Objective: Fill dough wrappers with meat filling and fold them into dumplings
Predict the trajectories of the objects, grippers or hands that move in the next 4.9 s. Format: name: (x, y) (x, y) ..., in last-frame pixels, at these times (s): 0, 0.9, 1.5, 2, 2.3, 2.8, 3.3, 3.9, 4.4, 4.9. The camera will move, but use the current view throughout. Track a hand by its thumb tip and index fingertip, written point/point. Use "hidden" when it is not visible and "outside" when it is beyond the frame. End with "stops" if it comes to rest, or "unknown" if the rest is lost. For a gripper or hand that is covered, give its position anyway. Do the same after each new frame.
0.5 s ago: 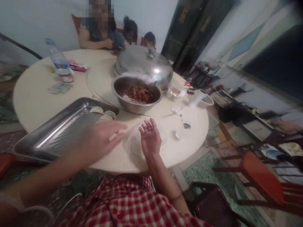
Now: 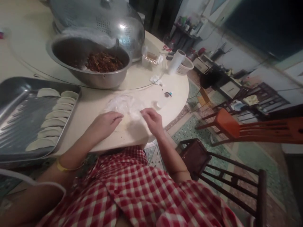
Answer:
round dough wrapper: hidden hidden (122, 119) (117, 124) (121, 119) (117, 108) (114, 111) (116, 109) (105, 95) (101, 99)
clear plastic bag of dough wrappers: (127, 112) (122, 108) (122, 107) (125, 110) stops
left hand: (118, 117)/(121, 117) (118, 119)/(120, 116) (119, 119)/(119, 121) (112, 109)/(114, 110) (110, 101)/(127, 106) (108, 109)/(125, 108) (95, 97)/(121, 99) (96, 91)/(124, 95) (78, 78)/(106, 76) (77, 86)/(103, 85)
right hand: (143, 112)/(141, 114) (125, 116)/(124, 118) (129, 117)/(123, 117) (118, 121)/(117, 123) (119, 111)/(120, 113) (119, 107)/(117, 110) (134, 124)/(127, 121) (130, 120)/(124, 124) (136, 79)/(131, 78) (126, 52)/(125, 51)

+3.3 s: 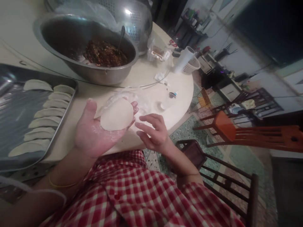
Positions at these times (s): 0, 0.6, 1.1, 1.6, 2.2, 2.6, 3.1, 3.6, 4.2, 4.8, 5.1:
round dough wrapper: (117, 114) (120, 112) (108, 96) (102, 99) (99, 99) (102, 104) stops
metal spoon: (121, 38) (121, 38) (121, 38) (121, 38) (115, 39) (116, 51) (117, 56) (115, 57) (112, 49) (115, 51) (107, 55)
left hand: (96, 97)/(125, 100) (98, 91)/(130, 96) (76, 74)/(109, 72) (73, 81)/(104, 81) (76, 89)/(101, 82) (81, 94)/(103, 88) stops
right hand: (140, 130)/(132, 127) (135, 125)/(127, 128) (146, 78)/(140, 77) (133, 43)/(132, 43) (115, 29)/(115, 39) (112, 42)/(114, 51) (114, 46)/(118, 55) (123, 38)/(122, 47) (111, 38)/(110, 45) (114, 38)/(114, 47) (106, 46)/(106, 53)

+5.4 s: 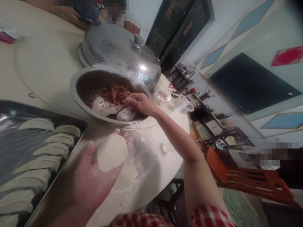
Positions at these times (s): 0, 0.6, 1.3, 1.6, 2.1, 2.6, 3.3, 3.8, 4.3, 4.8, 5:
round dough wrapper: (112, 152) (108, 149) (110, 148) (110, 148) (110, 148) (110, 147) (109, 147) (110, 147) (109, 146) (113, 149) (114, 150)
metal spoon: (122, 108) (126, 91) (131, 143) (132, 142) (136, 141) (141, 141) (137, 143) (137, 140) (147, 135) (139, 90) (137, 92)
left hand: (96, 142)/(115, 132) (88, 141)/(111, 130) (88, 139)/(113, 130) (90, 139)/(113, 130) (90, 139)/(112, 130) (89, 139)/(112, 129) (87, 139)/(108, 128) (90, 137)/(109, 127) (89, 139)/(108, 128) (98, 139)/(118, 132) (98, 140)/(118, 133)
right hand: (126, 97)/(124, 104) (144, 84)/(141, 88) (161, 145)/(150, 146) (165, 144)/(155, 144) (169, 141)/(159, 142) (170, 138)/(161, 139) (164, 144)/(155, 144) (166, 142)/(156, 143) (177, 132)/(169, 133) (142, 79)/(143, 86) (137, 81)/(138, 88)

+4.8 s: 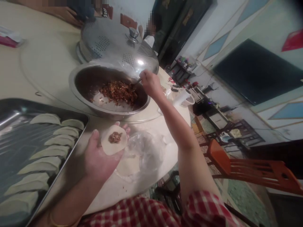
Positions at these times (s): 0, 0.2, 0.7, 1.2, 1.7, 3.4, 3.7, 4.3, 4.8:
round dough wrapper: (114, 139) (115, 140) (114, 138) (126, 152) (137, 145) (131, 144) stops
clear plastic bag of dough wrappers: (139, 156) (139, 156) (139, 156) (137, 163) (138, 169) stops
left hand: (99, 130)/(118, 124) (99, 131)/(118, 125) (94, 128)/(116, 121) (110, 139)/(131, 133) (128, 132)/(143, 131) (122, 132)/(141, 131) (117, 129)/(138, 128) stops
right hand: (138, 73)/(139, 79) (134, 75)/(135, 82) (162, 129)/(157, 125) (132, 141)/(125, 135) (180, 136)/(174, 134) (124, 178)/(123, 154) (159, 155)/(158, 141) (168, 154)/(163, 140) (128, 181)/(128, 157)

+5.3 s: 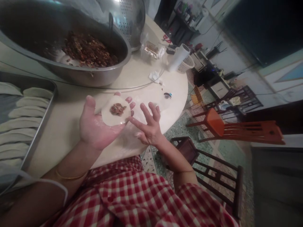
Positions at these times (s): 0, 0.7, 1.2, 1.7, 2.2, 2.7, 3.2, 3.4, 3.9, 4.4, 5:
round dough wrapper: (116, 111) (123, 117) (123, 117) (125, 122) (125, 119) (126, 120) (126, 119) (127, 120) (128, 121) (125, 119) (115, 112)
left hand: (90, 95)/(119, 93) (101, 98)/(126, 99) (105, 101)/(130, 101) (108, 102)/(131, 100) (104, 100)/(131, 100) (105, 100)/(131, 104) (106, 99)/(130, 103) (107, 99)/(132, 104) (109, 102)/(133, 102) (105, 99)/(129, 103) (95, 98)/(116, 99)
right hand: (125, 138)/(123, 119) (169, 101)/(165, 104) (119, 137)/(114, 120) (124, 114)/(119, 109) (133, 111)/(126, 104) (162, 95)/(155, 93) (167, 96)/(162, 101) (170, 98)/(159, 96) (133, 116)/(125, 108) (148, 107)/(137, 101) (153, 119)/(144, 111)

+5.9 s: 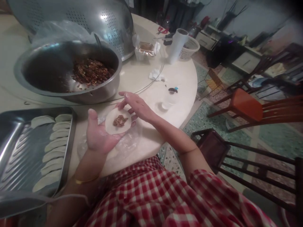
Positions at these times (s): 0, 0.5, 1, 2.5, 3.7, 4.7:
round dough wrapper: (118, 122) (112, 118) (111, 119) (119, 127) (122, 132) (120, 127)
clear plastic bag of dough wrappers: (118, 143) (115, 148) stops
left hand: (91, 107)/(122, 101) (83, 108)/(112, 101) (81, 112)/(108, 104) (117, 117)/(124, 111) (124, 125)/(130, 120) (117, 126)/(118, 124)
right hand: (123, 92)/(120, 109) (125, 140)/(118, 125) (115, 152)/(113, 134) (125, 132)/(124, 132) (125, 127)/(123, 122) (127, 125)/(127, 123)

